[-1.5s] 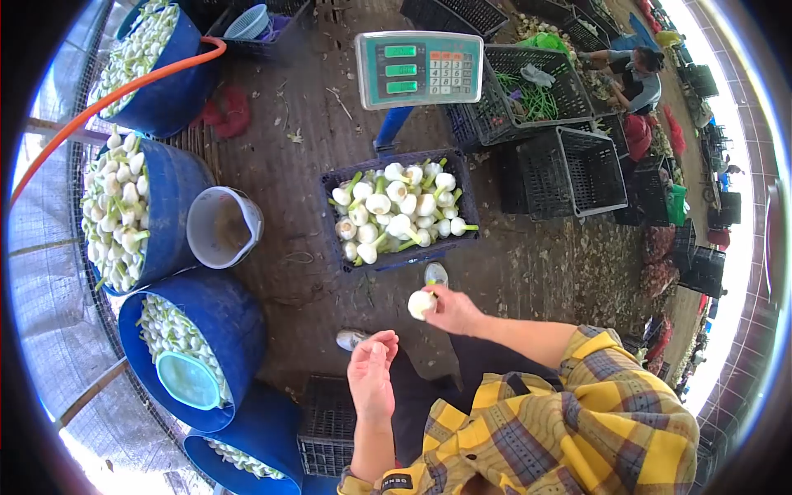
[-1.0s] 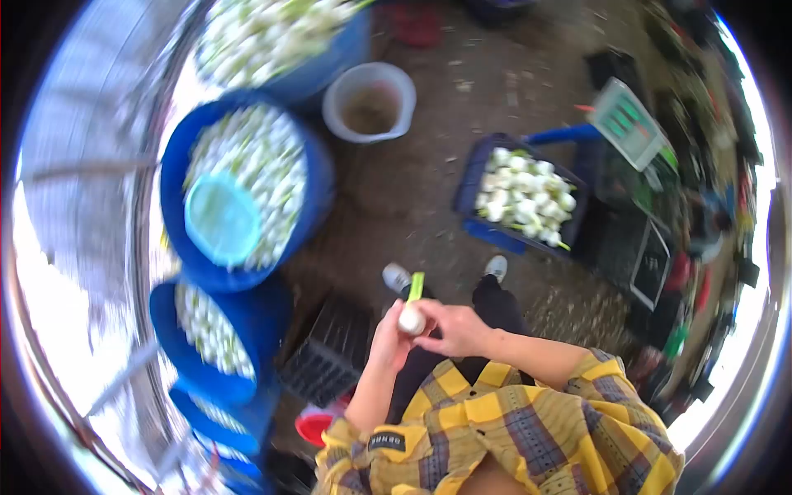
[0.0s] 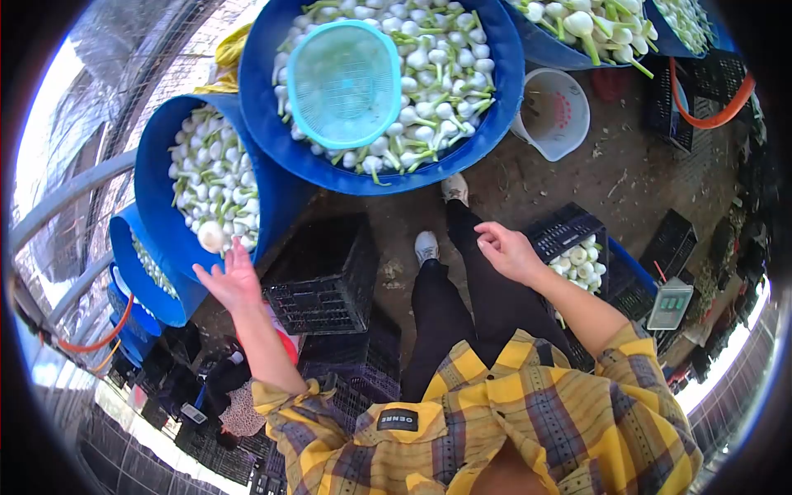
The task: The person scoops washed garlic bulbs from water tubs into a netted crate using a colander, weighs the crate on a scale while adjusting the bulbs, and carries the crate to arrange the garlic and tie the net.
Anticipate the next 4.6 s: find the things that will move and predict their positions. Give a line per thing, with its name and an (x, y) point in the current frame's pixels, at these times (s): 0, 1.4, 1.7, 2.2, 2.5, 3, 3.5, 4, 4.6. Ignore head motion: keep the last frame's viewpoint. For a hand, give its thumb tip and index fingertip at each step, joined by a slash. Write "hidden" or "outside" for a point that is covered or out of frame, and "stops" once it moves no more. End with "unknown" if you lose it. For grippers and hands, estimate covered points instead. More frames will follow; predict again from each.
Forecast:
small white garlic bulb: hidden (398, 133) (490, 179) (563, 284) hidden hidden hidden hidden hidden
left hand: (200, 259)/(217, 252) (316, 175)/(312, 187) (315, 185)/(311, 182) (325, 179)/(298, 181) (385, 234)/(359, 215) (404, 281)/(388, 264) (415, 302)/(402, 288) (448, 272)/(436, 256) (559, 187)/(551, 167)
right hand: (483, 245)/(480, 230) (397, 143)/(396, 152) (487, 191)/(478, 193) (559, 284)/(551, 285) (540, 306)/(530, 314) (518, 359)/(512, 357) (527, 359)/(522, 357) (557, 335)/(555, 335) (585, 274)/(590, 278)

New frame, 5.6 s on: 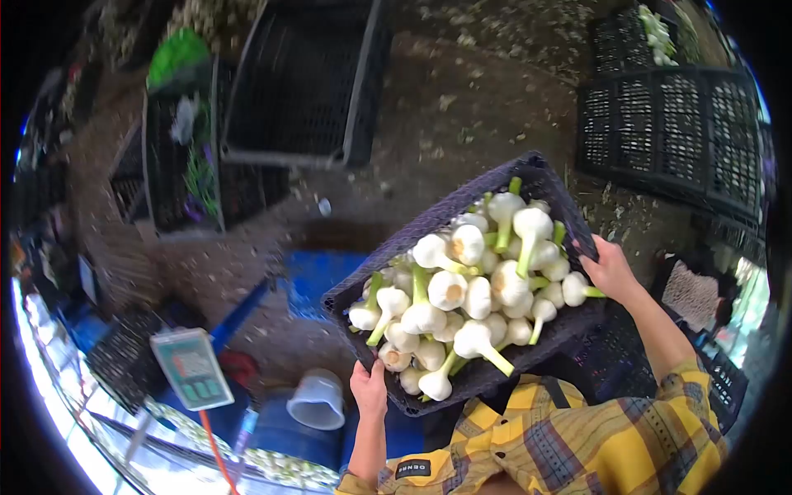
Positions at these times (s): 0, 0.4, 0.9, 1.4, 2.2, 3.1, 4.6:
dark netted crate of garlic: (464, 287) (707, 246) (723, 121) (712, 110) hidden hidden hidden
left hand: (380, 362)/(377, 352) (517, 378)/(501, 329) outside outside unknown
right hand: (583, 256)/(579, 242) (713, 285)/(715, 269) (737, 242)/(736, 230) (728, 229)/(725, 219) unknown

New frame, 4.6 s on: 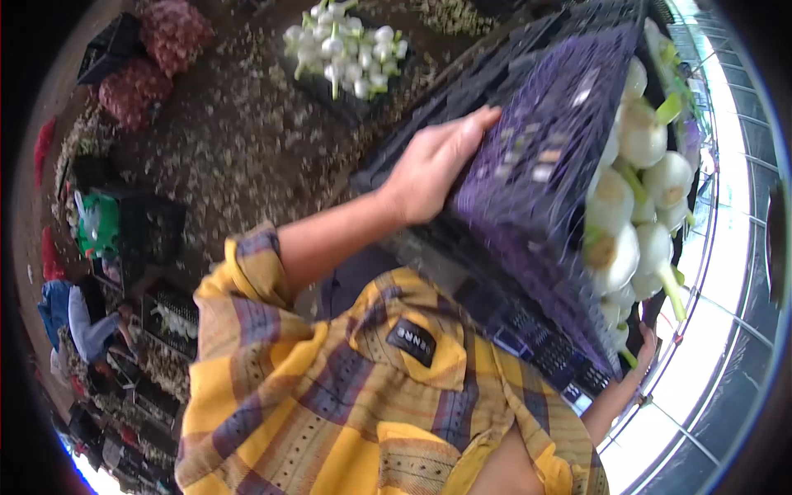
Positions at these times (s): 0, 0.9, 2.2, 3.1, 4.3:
dark netted crate of garlic: (594, 198) (599, 213) (620, 237) stops
large garlic bulb with long stalk: (650, 251) (650, 251) (650, 251) (641, 323) (635, 275)
left hand: (470, 121)/(492, 116) (695, 188)/(679, 98) (630, 127)/(641, 58) (662, 176)/(669, 115) unknown
right hand: (642, 328)/(643, 307) (645, 320)/(653, 303) (686, 308)/(696, 302) (678, 315)/(667, 308) (636, 301)/(661, 256)

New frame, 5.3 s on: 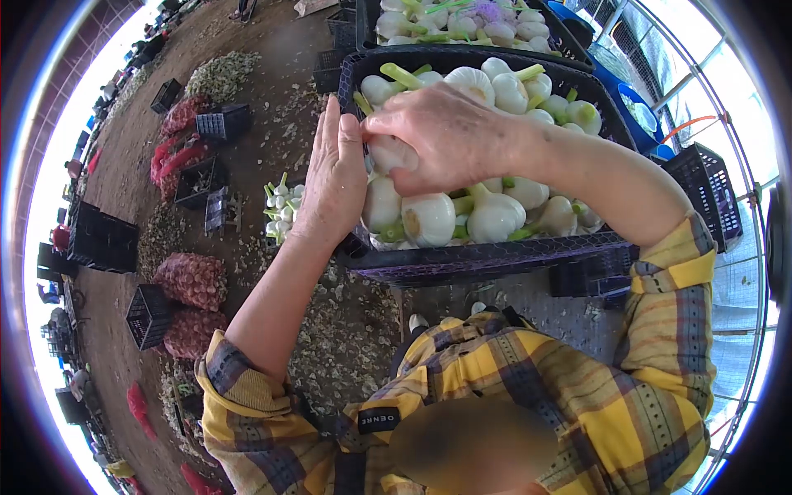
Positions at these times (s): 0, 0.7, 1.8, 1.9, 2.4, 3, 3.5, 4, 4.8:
large round garlic bulb: (468, 89) (468, 89) (469, 96) (385, 114) stops
white garlic bulb with green stalk: (391, 153) (388, 162) (393, 170) stops
white garlic bulb with green stalk: hidden hidden hidden hidden (511, 58) (545, 85) (553, 86) hidden hidden
white garlic bulb with thick stalk: hidden hidden hidden hidden hidden (562, 122) (583, 104) (601, 111) (578, 172)
left hand: (347, 115)/(331, 105) (347, 116)/(338, 105) (403, 139)/(377, 111) (395, 139)/(366, 114) (330, 153)/(309, 131) (307, 161)/(292, 140) (299, 165)/(288, 144) (295, 165)/(284, 145) (292, 166)/(281, 147)
right hand: (406, 169)/(381, 133) (395, 189)/(399, 134) (479, 117)/(472, 77) (494, 86)/(481, 42) (515, 83)/(507, 52) (559, 93)/(537, 69) (577, 81)/(573, 71) (590, 78)/(593, 89) (555, 148)/(553, 142)

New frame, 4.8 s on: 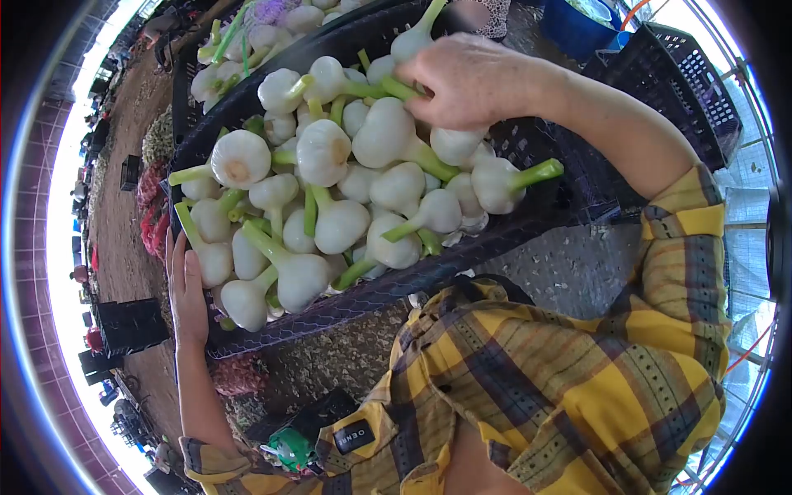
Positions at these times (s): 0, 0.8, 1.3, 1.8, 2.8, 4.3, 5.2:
large round garlic bulb: (240, 158) (240, 158) (240, 158) (240, 158) (240, 158) (244, 135) (257, 163)
white garlic bulb with green stalk: (397, 188) (397, 188) (388, 183) (353, 74) (370, 57) hidden hidden
left hand: (188, 251)/(183, 230) (188, 251)/(185, 231) (188, 249)/(185, 228) (188, 250)/(186, 229) (189, 246)/(188, 227) (206, 245)/(199, 224) (208, 234)/(199, 212)
right hand: (423, 98)/(427, 89) (411, 217)/(408, 202) (405, 194)/(389, 193) (350, 87)/(305, 77) (352, 91)/(338, 52) (223, 171)/(246, 106) (226, 119)/(260, 96)

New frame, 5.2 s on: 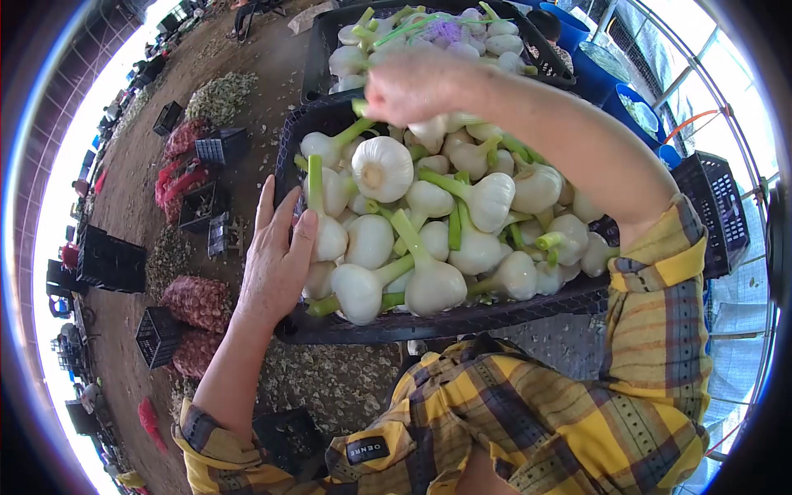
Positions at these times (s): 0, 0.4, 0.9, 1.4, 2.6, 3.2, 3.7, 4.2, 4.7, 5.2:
small white garlic bulb: (428, 126) (448, 115) (467, 124) (491, 136) (491, 136) (487, 132) (483, 129) (484, 130) hidden hidden
left hand: (311, 218)/(294, 192) (311, 222)/(294, 200) (310, 217)/(295, 196) (299, 220)/(291, 201) (301, 215)/(291, 193) (328, 223)/(309, 189) (334, 227)/(311, 194) (337, 226)/(311, 195) (338, 225)/(312, 193) (336, 216)/(314, 178)
right hand: (363, 123)/(395, 119) (457, 122)/(462, 109) (417, 131)/(407, 112) (551, 254)/(546, 234) (524, 247)/(522, 203) (485, 140)/(481, 113) (487, 145)/(485, 108) (495, 152)/(472, 106) (476, 123)/(471, 80) (392, 161)/(374, 114)

